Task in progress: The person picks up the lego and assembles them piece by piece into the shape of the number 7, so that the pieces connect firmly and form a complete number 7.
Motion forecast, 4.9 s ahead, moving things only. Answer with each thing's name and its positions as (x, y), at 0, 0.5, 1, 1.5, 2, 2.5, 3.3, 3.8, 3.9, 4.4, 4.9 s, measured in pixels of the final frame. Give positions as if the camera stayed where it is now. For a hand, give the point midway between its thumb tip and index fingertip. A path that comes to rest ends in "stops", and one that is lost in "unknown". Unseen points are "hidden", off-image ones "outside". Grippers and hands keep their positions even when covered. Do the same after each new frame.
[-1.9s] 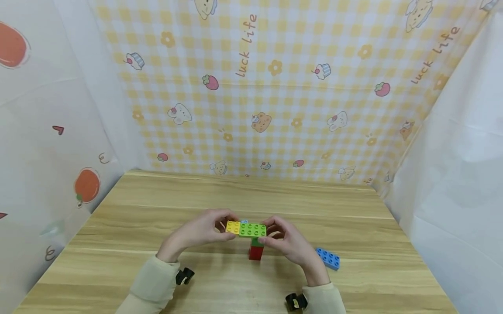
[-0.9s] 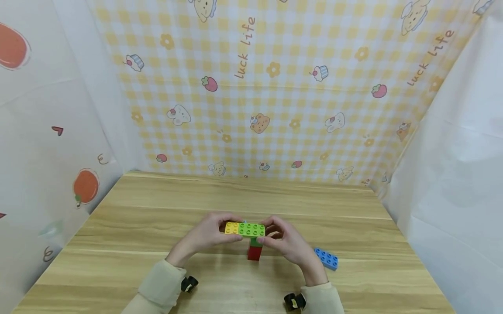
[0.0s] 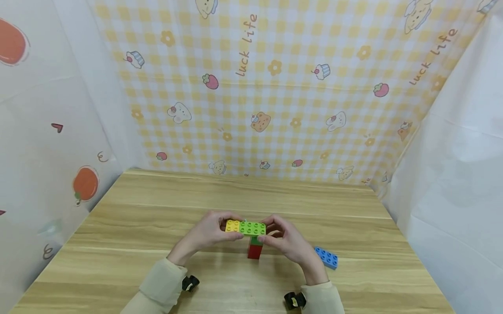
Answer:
long blue lego brick: (327, 258) (327, 258) (327, 258) (327, 258) (327, 258) (323, 257) (313, 239) (288, 225) (283, 222) (256, 222) (245, 227)
right hand: (257, 234) (258, 233) (271, 226) (313, 244) (328, 255) (326, 264) (316, 244) (291, 228) (287, 225) (260, 224) (248, 230)

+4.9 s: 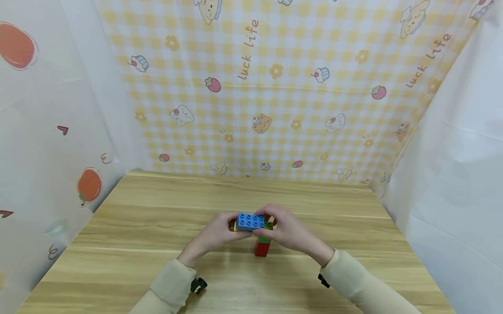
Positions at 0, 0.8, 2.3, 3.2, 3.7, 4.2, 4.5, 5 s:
left hand: (249, 231) (248, 229) (248, 228) (248, 228) (247, 225) (246, 220) stops

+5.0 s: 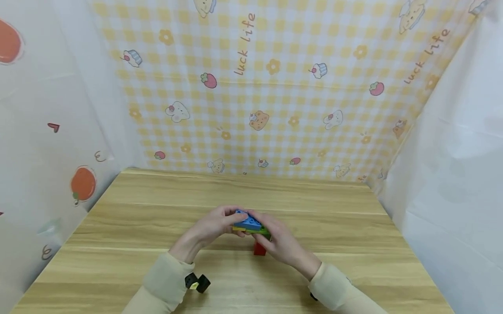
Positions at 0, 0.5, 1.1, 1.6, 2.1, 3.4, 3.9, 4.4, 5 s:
left hand: (246, 218) (246, 220) (246, 221) (245, 220) (243, 222) (243, 221) (238, 216) (230, 208) (229, 217)
right hand: (248, 225) (248, 225) (247, 227) (248, 228) (249, 228) (248, 229) (251, 228) (252, 228) (261, 230)

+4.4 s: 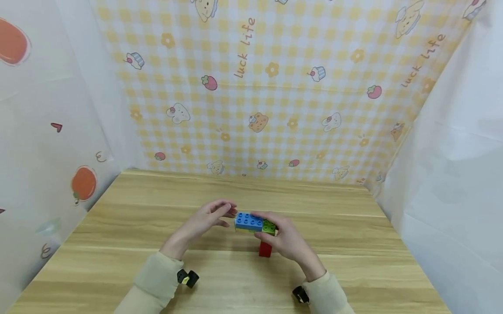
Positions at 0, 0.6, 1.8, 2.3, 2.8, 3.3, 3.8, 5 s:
long blue lego brick: (249, 222) (254, 222) (254, 222) (256, 222) (258, 223) (258, 224) (261, 226) (265, 223)
small light blue lego brick: hidden (238, 224) (238, 223) (236, 214) (242, 204) (261, 204) (270, 211) (279, 223)
left hand: (229, 207) (228, 217) (235, 227) (232, 220) (239, 208) (258, 207) (268, 215) (278, 224)
right hand: (250, 227) (259, 229) (259, 230) (262, 230) (266, 231) stops

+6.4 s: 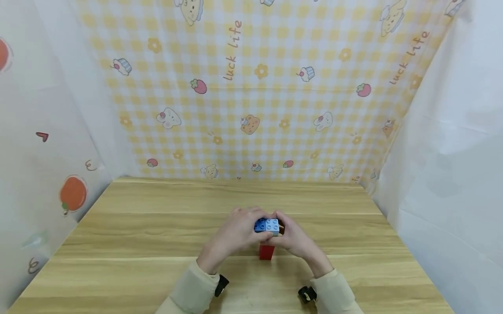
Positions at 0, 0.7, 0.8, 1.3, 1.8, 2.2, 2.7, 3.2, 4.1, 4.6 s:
red, green and yellow lego assembly: (267, 246) (267, 246) (268, 244) (268, 240) (269, 240) (269, 239) (269, 232) (265, 214) (257, 212) (254, 215)
long blue lego brick: (259, 226) (254, 227) (253, 227) (251, 226) (254, 225) (253, 223) (255, 215) (251, 195) (243, 198) (241, 201)
small light blue lego brick: (272, 227) (272, 227) (272, 227) (270, 225) (274, 225) (274, 223) (274, 216) (268, 195) (256, 197) (255, 203)
left hand: (270, 227) (262, 227) (257, 226) (242, 228) (240, 231) (240, 229) (240, 220) (237, 198) (230, 202) (228, 209)
right hand: (263, 235) (263, 235) (263, 235) (265, 233) (270, 235) (272, 234) (273, 227) (268, 206) (255, 208) (255, 211)

